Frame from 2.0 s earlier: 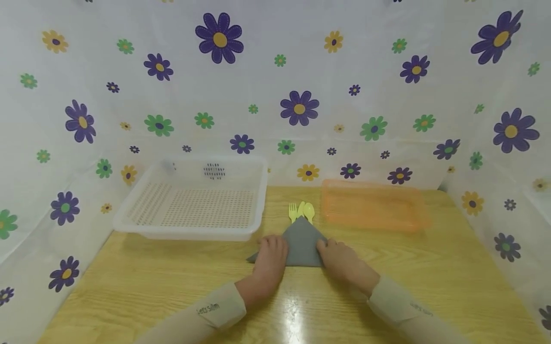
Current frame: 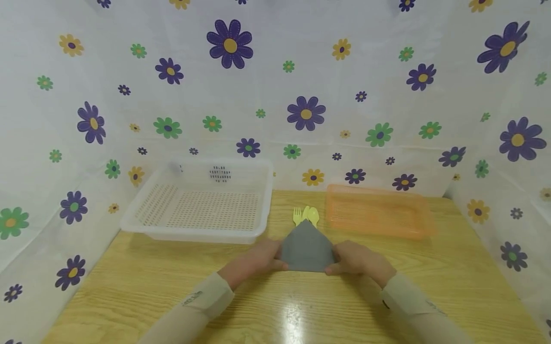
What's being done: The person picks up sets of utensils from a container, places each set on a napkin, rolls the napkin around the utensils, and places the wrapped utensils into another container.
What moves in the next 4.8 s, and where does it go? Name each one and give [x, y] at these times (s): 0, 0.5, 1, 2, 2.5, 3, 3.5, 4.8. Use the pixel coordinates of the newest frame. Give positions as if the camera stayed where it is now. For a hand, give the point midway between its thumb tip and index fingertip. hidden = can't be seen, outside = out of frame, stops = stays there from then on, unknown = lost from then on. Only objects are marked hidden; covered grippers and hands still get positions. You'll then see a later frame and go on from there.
gray cloth napkin: [307, 248] [307, 250] [307, 250] [316, 248] [318, 250] [319, 251] [324, 251] [325, 252]
left hand: [275, 258] [265, 258] [261, 258] [298, 243] [302, 243] [308, 241] stops
right hand: [320, 262] [332, 263] [339, 262] [319, 255] [316, 252] [320, 254] [329, 251] [326, 249]

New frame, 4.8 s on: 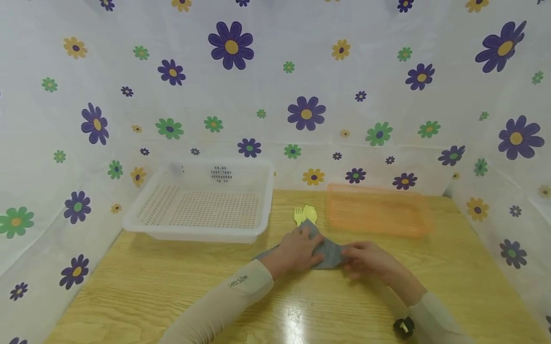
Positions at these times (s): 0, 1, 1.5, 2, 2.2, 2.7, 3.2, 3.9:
gray cloth napkin: [325, 250] [323, 249] [315, 247] [305, 250] stops
left hand: [312, 242] [311, 239] [308, 238] [306, 234] [306, 233] [304, 232] [304, 230] [300, 235]
right hand: [327, 248] [311, 260] [311, 260] [310, 257] [308, 258] [304, 257] stops

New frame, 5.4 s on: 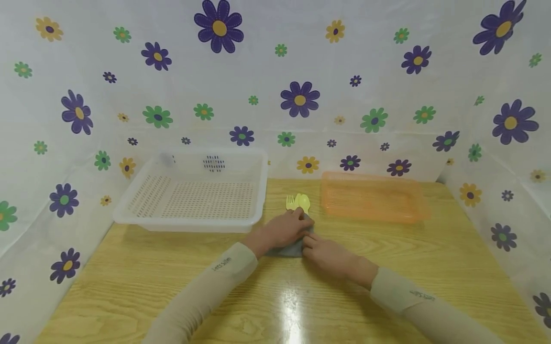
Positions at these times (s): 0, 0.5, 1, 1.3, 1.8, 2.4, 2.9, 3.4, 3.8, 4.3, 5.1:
gray cloth napkin: [295, 246] [298, 245] [300, 244] [300, 245] [300, 244] [294, 228] [293, 229] [293, 229] [299, 235] [298, 236] [290, 239]
left hand: [300, 225] [299, 224] [296, 224] [296, 225] [296, 224] [292, 244] [295, 253] [292, 246] [285, 239] [284, 239] [255, 242]
right hand: [297, 250] [300, 251] [297, 244] [297, 243] [295, 236] [296, 235] [296, 234] [297, 235] [297, 234] [288, 235] [288, 235]

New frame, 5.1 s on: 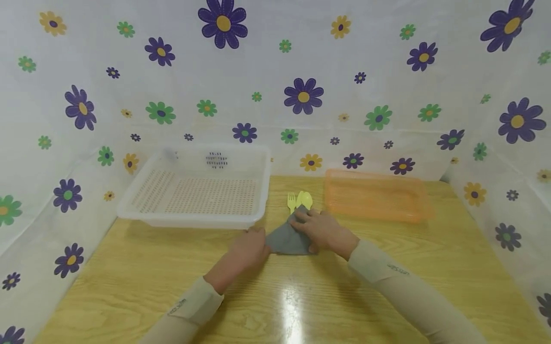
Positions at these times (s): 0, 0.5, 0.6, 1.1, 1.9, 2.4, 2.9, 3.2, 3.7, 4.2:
left hand: [257, 239] [258, 237] [260, 233] [273, 224] [278, 225] [280, 228] [270, 241] [269, 242] [271, 231] [273, 227]

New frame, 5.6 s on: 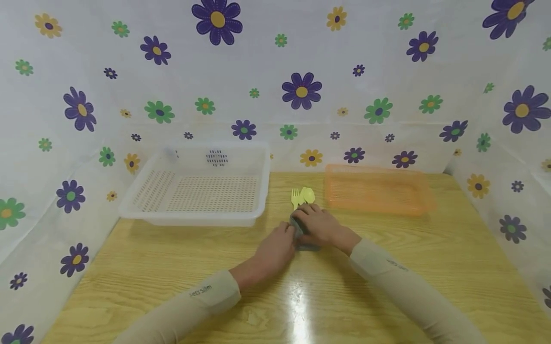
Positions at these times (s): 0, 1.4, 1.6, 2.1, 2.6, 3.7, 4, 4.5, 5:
left hand: [282, 236] [287, 240] [289, 239] [290, 236] [292, 235] [295, 239] [295, 238] [298, 237] [300, 239]
right hand: [284, 224] [295, 218] [295, 218] [295, 219] [295, 219] [303, 218] stops

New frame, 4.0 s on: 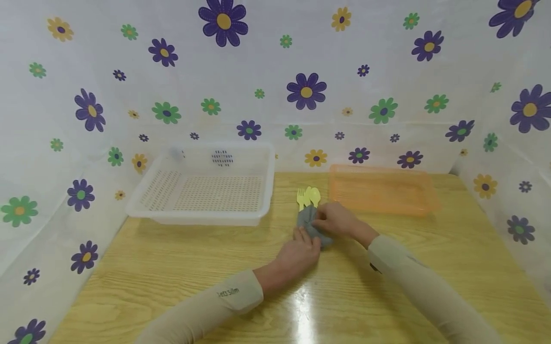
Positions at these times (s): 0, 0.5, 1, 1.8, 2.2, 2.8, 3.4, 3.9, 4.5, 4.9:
right hand: [305, 221] [307, 222] [307, 222] [307, 222] [308, 222] [307, 224] [315, 238] [313, 238] [307, 229] [309, 227]

